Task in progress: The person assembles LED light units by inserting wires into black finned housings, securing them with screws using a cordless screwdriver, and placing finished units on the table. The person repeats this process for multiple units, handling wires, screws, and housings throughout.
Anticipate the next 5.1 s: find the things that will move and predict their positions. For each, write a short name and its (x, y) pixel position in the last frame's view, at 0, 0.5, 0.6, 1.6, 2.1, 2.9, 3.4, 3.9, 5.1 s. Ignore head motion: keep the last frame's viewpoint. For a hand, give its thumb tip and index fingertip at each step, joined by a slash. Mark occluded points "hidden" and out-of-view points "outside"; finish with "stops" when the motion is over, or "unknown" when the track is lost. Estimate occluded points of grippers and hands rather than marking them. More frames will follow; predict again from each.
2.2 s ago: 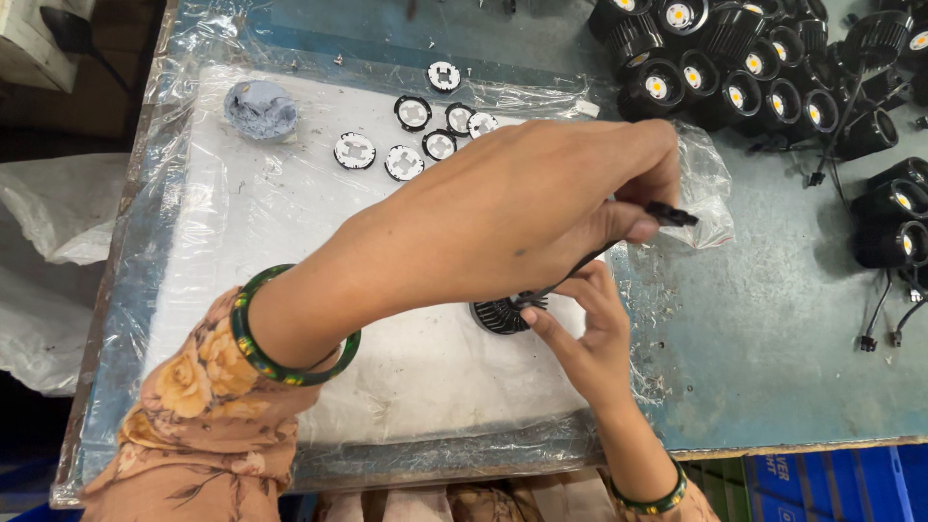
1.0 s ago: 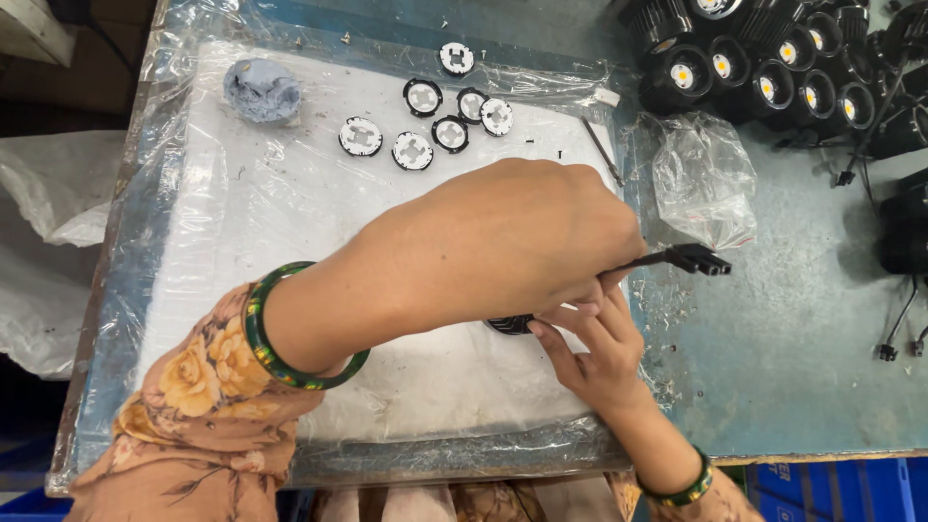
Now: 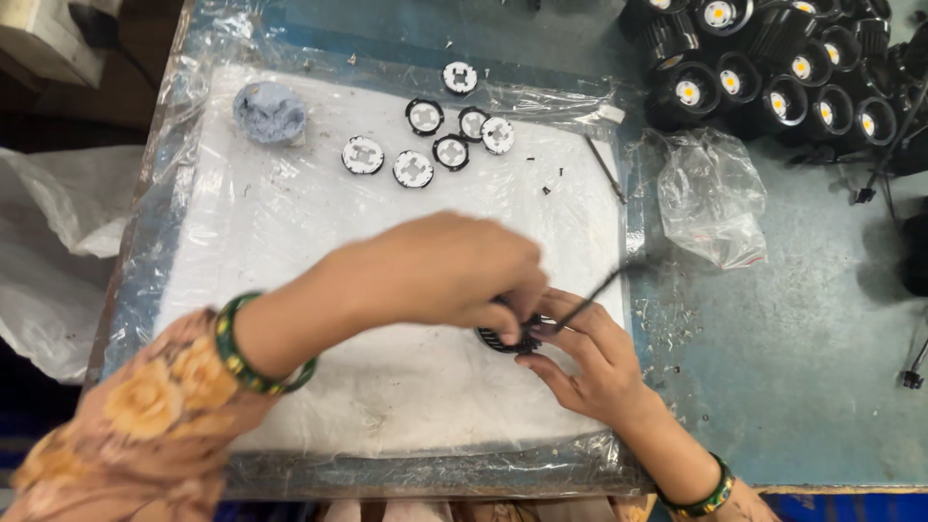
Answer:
black finned LED light unit with cable: (509, 329) (503, 319) (504, 321) (511, 356) (503, 332) (516, 315) (508, 322) (504, 326) (521, 317)
small black screw: hidden hidden hidden hidden hidden (398, 246) (468, 293) hidden hidden
left hand: (514, 344)/(516, 314) (479, 362)/(487, 328) (476, 361)/(492, 326) (492, 379)/(505, 359) (481, 365)/(495, 335) (396, 265)/(392, 241) (458, 298)/(454, 288) (490, 322)/(487, 317) (507, 357)/(522, 321)
right hand: (519, 359)/(538, 327) (511, 355)/(527, 328) (513, 355)/(525, 328) (523, 382)/(529, 368) (515, 359)/(521, 341) (496, 363)/(532, 272) (487, 371)/(522, 281) (475, 364)/(512, 279) unknown

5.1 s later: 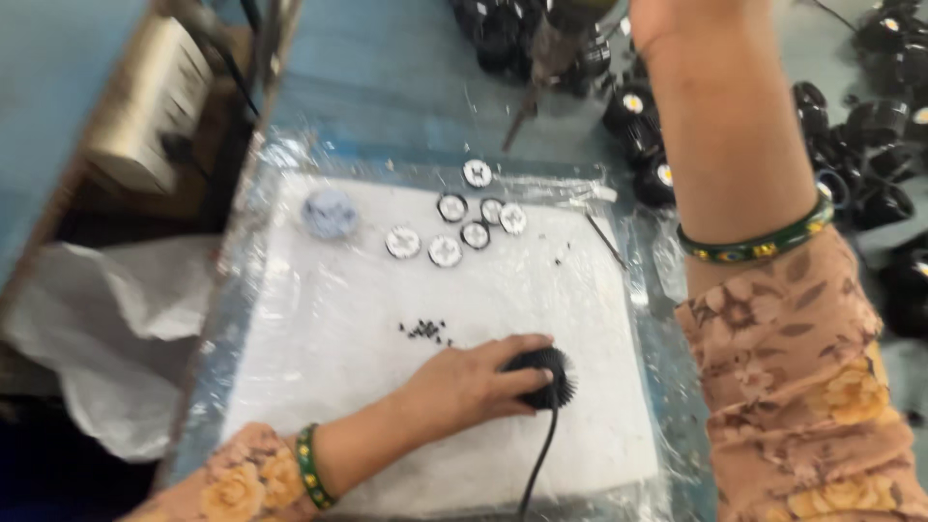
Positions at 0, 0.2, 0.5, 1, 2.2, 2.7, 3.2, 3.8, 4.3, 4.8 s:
black finned LED light unit with cable: (541, 377) (553, 379) (552, 378) (555, 379) (585, 399) (589, 400) (583, 401) (542, 377) (549, 426) (630, 461)
green electric screwdriver: hidden (728, 92) (793, 339) (739, 349) hidden hidden (731, 398) (780, 333) hidden hidden
left hand: (531, 417)/(543, 381) (543, 423)/(558, 384) (562, 444)/(568, 351) (571, 432)/(578, 345) (608, 450)/(608, 378) (613, 456)/(610, 375) (606, 455)/(604, 379) (536, 423)/(569, 350) (515, 455)/(553, 412) (488, 454)/(516, 402)

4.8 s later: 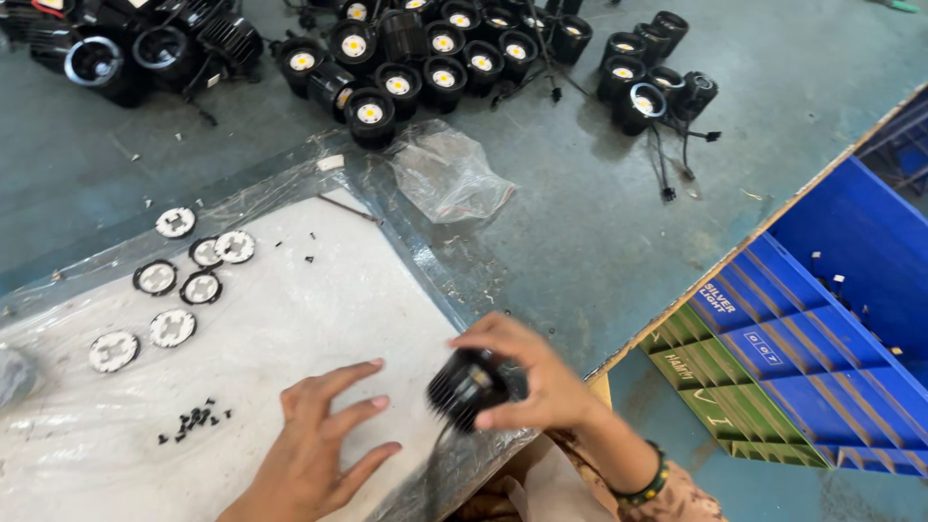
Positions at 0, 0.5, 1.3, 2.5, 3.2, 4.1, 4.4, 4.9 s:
black finned LED light unit with cable: (476, 387) (599, 193) (620, 125) stops
black finned LED light unit with cable: hidden hidden hidden hidden hidden (422, 183) (442, 194) (445, 199)
black finned LED light unit with cable: hidden hidden outside outside (566, 60) (567, 93) stops
left hand: (395, 455)/(380, 399) (380, 425)/(369, 358) (365, 437)/(357, 400) (369, 416)/(373, 401) (403, 413)/(389, 370) (407, 408)/(395, 373) (409, 397)/(401, 368) (410, 389)/(407, 360)
right hand: (481, 421)/(453, 344) (576, 209)/(609, 166) (541, 111)/(563, 74) (533, 51)/(535, 45) (527, 95)/(521, 85) (420, 335)/(411, 308) (501, 291)/(498, 269) (492, 260)/(478, 235)

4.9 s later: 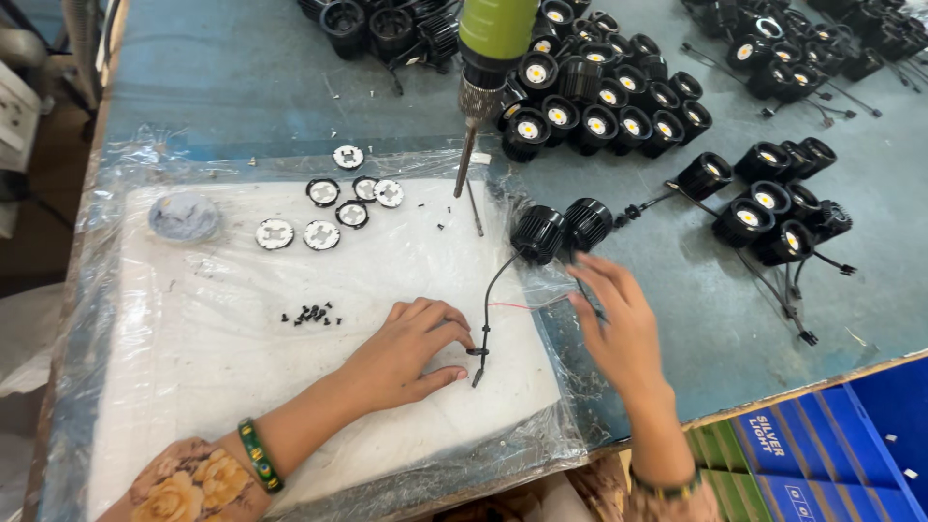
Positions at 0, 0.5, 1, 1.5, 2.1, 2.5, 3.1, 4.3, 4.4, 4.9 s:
black finned LED light unit with cable: (538, 233) (538, 227) (465, 317) (436, 348) (432, 352) (429, 351) (418, 363) stops
left hand: (458, 379)/(465, 352) (474, 372)/(480, 345) (409, 260)/(402, 234) (439, 288)/(449, 275) (460, 324)/(465, 311) (464, 321)/(468, 307) (526, 270)/(530, 248) (518, 285)/(501, 253) (519, 288)/(505, 253) (509, 294)/(518, 266)
right hand: (576, 295)/(574, 268) (567, 239)/(527, 210) (498, 336)/(454, 282) (499, 323)/(480, 306) (528, 251)/(500, 236) (507, 268)/(499, 232) (497, 297)/(495, 241) (527, 292)/(519, 224) (527, 287)/(519, 222) (520, 297)/(501, 216)

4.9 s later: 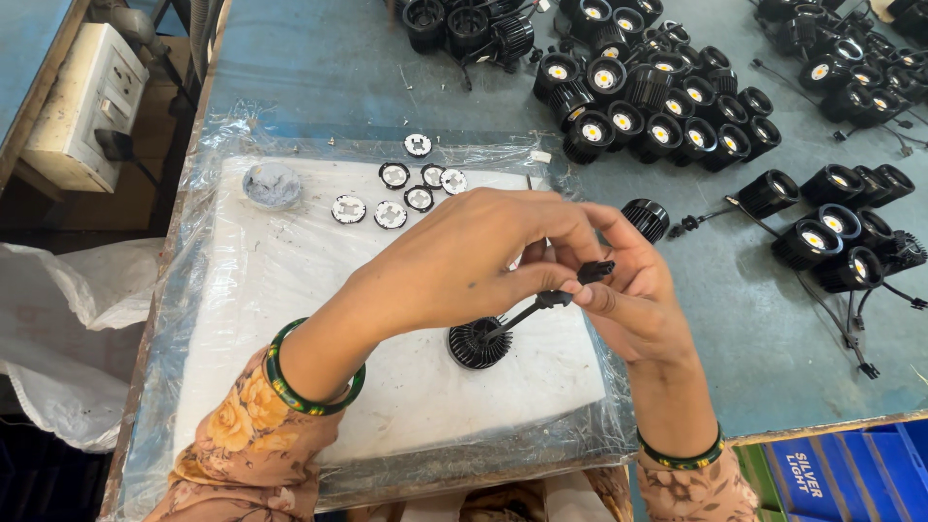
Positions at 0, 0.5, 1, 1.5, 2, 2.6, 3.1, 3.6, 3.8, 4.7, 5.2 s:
left hand: (572, 284)/(584, 258) (582, 295)/(580, 261) (587, 295)/(580, 260) (584, 284)/(577, 252) (585, 270)/(578, 239) (564, 276)/(580, 241) (571, 280)/(580, 255) (562, 252)/(585, 251) (562, 250)/(590, 252) (580, 262)/(575, 241) (569, 262)/(575, 243)
right hand: (577, 291)/(563, 212) (580, 300)/(553, 215) (573, 298)/(606, 219) (562, 287)/(630, 234) (549, 280)/(628, 242) (580, 270)/(577, 205) (587, 282)/(552, 235) (595, 276)/(577, 208) (596, 277)/(607, 190) (575, 275)/(604, 208) (586, 276)/(577, 260)

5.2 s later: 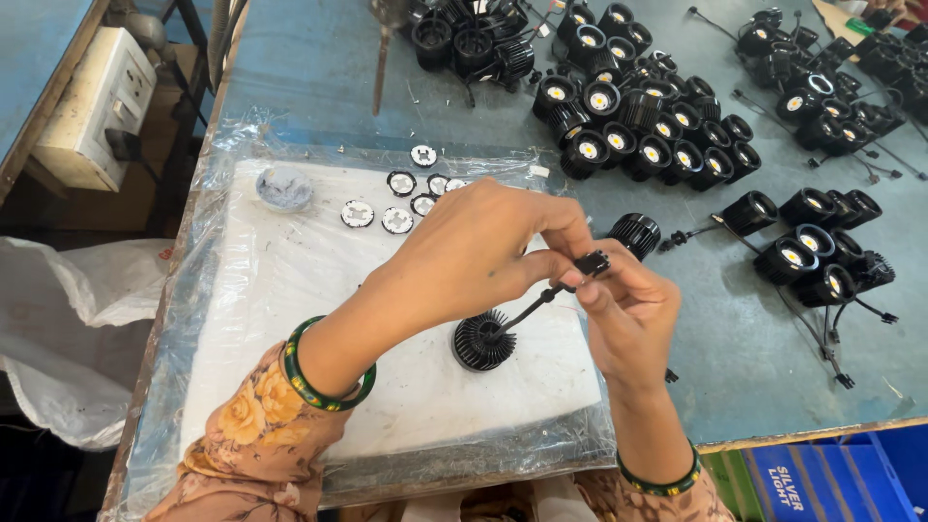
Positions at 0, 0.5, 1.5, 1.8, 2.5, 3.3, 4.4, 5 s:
black finned LED light unit with cable: (483, 339) (484, 341) (490, 361) (494, 367) (469, 345) (466, 353) (469, 360) (474, 377)
left hand: (570, 268)/(575, 250) (572, 262)/(579, 242) (576, 283)/(574, 263) (584, 289)/(587, 267) (465, 339)/(471, 320) (461, 355)/(461, 328) (470, 371)/(471, 338) (477, 389)/(475, 352)
right hand: (583, 284)/(575, 269) (569, 302)/(574, 266) (509, 357)/(516, 331) (517, 357)/(513, 332) (488, 381)/(491, 340) (488, 385)/(485, 352) (492, 388)/(489, 364) (505, 409)/(503, 391)

